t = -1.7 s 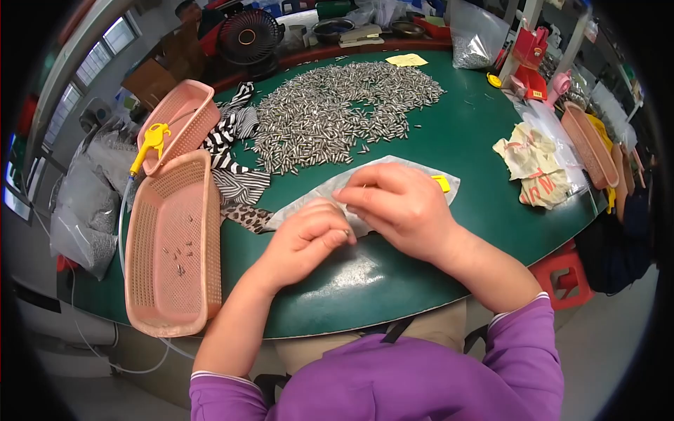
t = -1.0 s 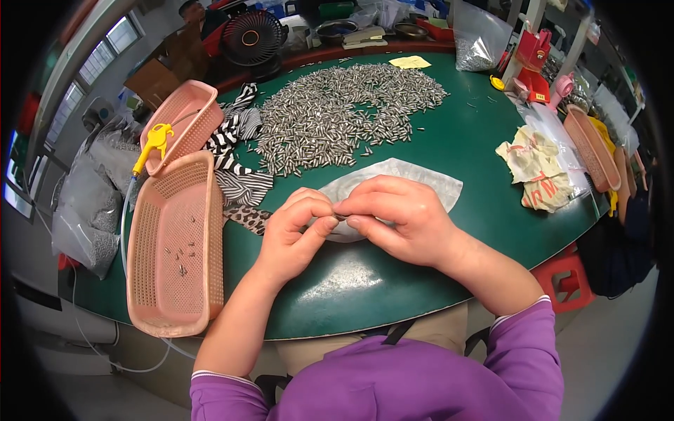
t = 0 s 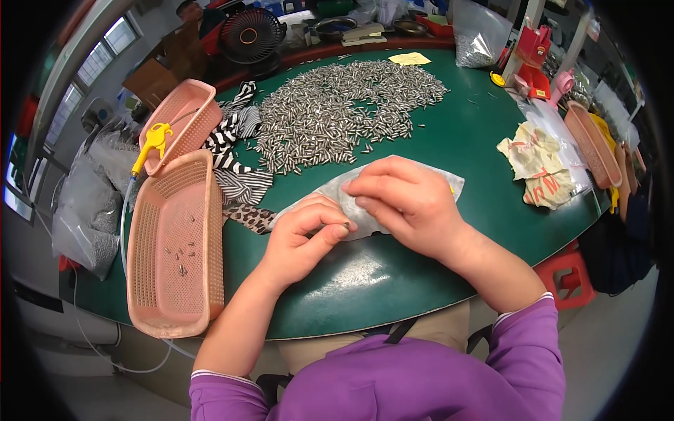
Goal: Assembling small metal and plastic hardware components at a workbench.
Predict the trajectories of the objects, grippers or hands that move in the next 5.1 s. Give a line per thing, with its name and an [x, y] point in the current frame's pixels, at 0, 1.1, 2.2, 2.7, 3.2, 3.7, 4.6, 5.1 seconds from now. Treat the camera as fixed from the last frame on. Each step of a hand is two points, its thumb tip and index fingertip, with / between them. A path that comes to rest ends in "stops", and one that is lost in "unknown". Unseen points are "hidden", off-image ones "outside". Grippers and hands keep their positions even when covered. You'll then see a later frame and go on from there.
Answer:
yellow utility knife: [451, 189] [452, 191] [406, 169] [411, 171] [413, 158] [384, 133] [395, 161] [405, 176]
small metal pin: [347, 225] [340, 215] [330, 211] [322, 193] [316, 188] [310, 190] hidden hidden
left hand: [349, 234]/[350, 232] [340, 225]/[337, 220] [334, 217]/[336, 211] [320, 191]/[328, 195] [318, 192]/[324, 191] [306, 189]/[319, 191] [315, 184]/[328, 188] [327, 196]/[342, 199]
right hand: [364, 198]/[354, 188] [366, 198]/[357, 184] [379, 171]/[383, 163] [377, 172]/[362, 154] [373, 161]/[371, 138] [352, 145]/[347, 130] [382, 170]/[370, 157] [378, 181]/[377, 174]

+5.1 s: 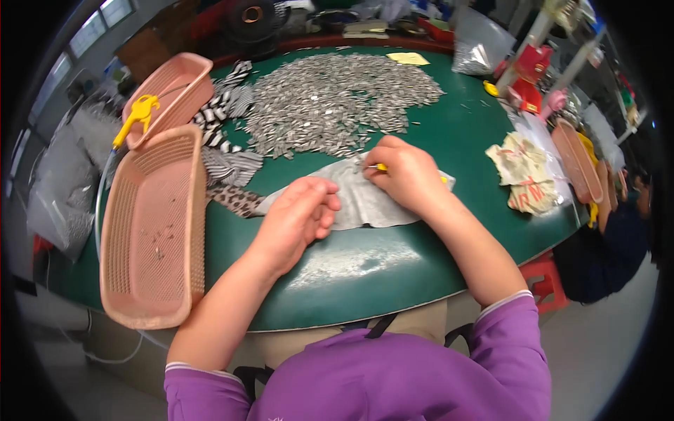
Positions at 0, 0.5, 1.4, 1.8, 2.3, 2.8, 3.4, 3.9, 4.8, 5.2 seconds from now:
yellow utility knife: [398, 171] [390, 172] [385, 186] [381, 194] [361, 202] [419, 189] [361, 202] [447, 187] [387, 198] [359, 203]
left hand: [321, 183]/[335, 188] [335, 199]/[342, 194] [346, 207]/[353, 200] [337, 207]/[333, 197] [336, 205]/[334, 196] [331, 203]/[330, 198] [332, 204]/[329, 199] [334, 211]/[333, 206] [334, 209]/[339, 205] [331, 203]/[331, 200]
right hand: [371, 173]/[370, 166] [377, 175]/[372, 165] [355, 209]/[351, 199] [375, 204]/[364, 181] [362, 208]/[350, 192] [368, 210]/[348, 191] [364, 206]/[349, 194] [366, 199]/[354, 183] [370, 195]/[358, 181] [364, 209]/[351, 195]

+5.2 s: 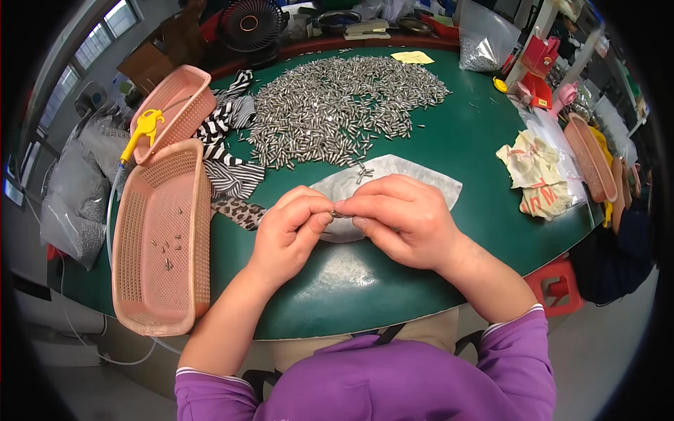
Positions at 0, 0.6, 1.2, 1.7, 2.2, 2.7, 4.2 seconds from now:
yellow utility knife: [356, 216] [435, 194] [355, 222] [421, 196] [353, 221] [433, 191] [351, 219]

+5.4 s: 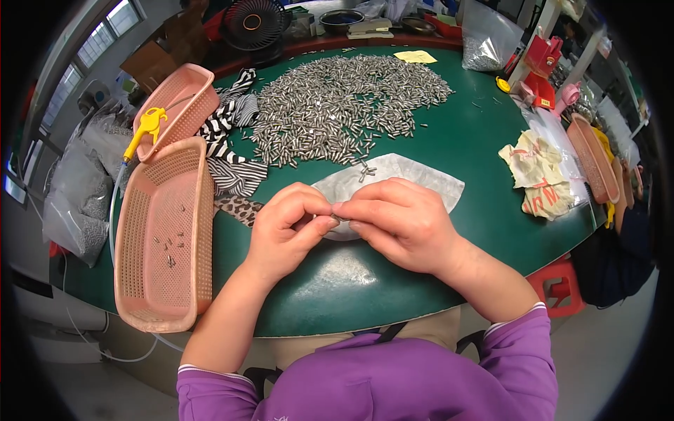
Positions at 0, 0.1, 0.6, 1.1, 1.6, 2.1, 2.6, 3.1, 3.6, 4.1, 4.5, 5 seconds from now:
yellow utility knife: [426, 198] [434, 196] [438, 192] [442, 188] [352, 217] [384, 195] [405, 181] [388, 182] [386, 179] [383, 175] [364, 211] [357, 214]
left hand: [331, 219]/[329, 213] [333, 223]/[332, 218] [333, 218]/[327, 213] [335, 224]/[336, 220] [331, 216]/[330, 213] [339, 227]/[338, 224] [307, 189]/[329, 191] [318, 194]/[332, 194] [343, 225]/[345, 211] [333, 220]/[329, 206] [330, 216]/[324, 200] [329, 213]/[323, 203]

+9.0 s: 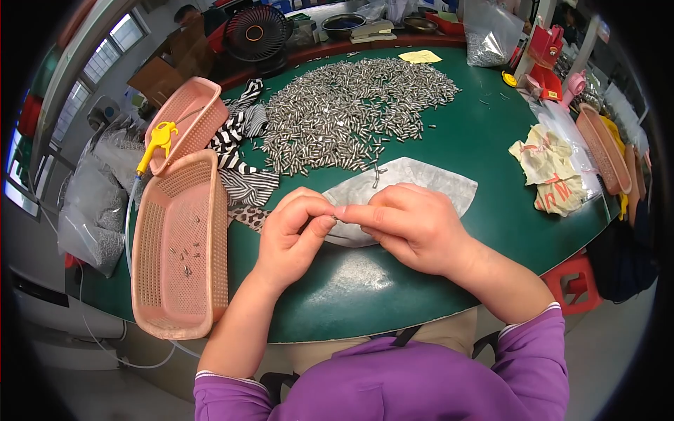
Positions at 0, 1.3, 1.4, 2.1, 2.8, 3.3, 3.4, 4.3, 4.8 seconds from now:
yellow utility knife: hidden hidden hidden hidden hidden [411, 165] [406, 171] [395, 192] [389, 212]
small metal pin: hidden hidden hidden hidden hidden hidden hidden [366, 197] [353, 221]
left hand: [336, 219]/[333, 216] [337, 221]/[335, 221] [331, 217]/[330, 214] [331, 219]/[333, 218] [338, 224]/[340, 225] [320, 208]/[336, 208] [309, 193]/[332, 202] [345, 213]/[354, 197] [353, 228]/[355, 213]
right hand: [376, 225]/[345, 212] [378, 216]/[350, 198] [373, 221]/[349, 202] [369, 224]/[347, 205] [377, 212]/[358, 188] [405, 168]/[397, 154] [402, 175]/[391, 161] [371, 200]/[371, 190] [365, 226]/[358, 210]

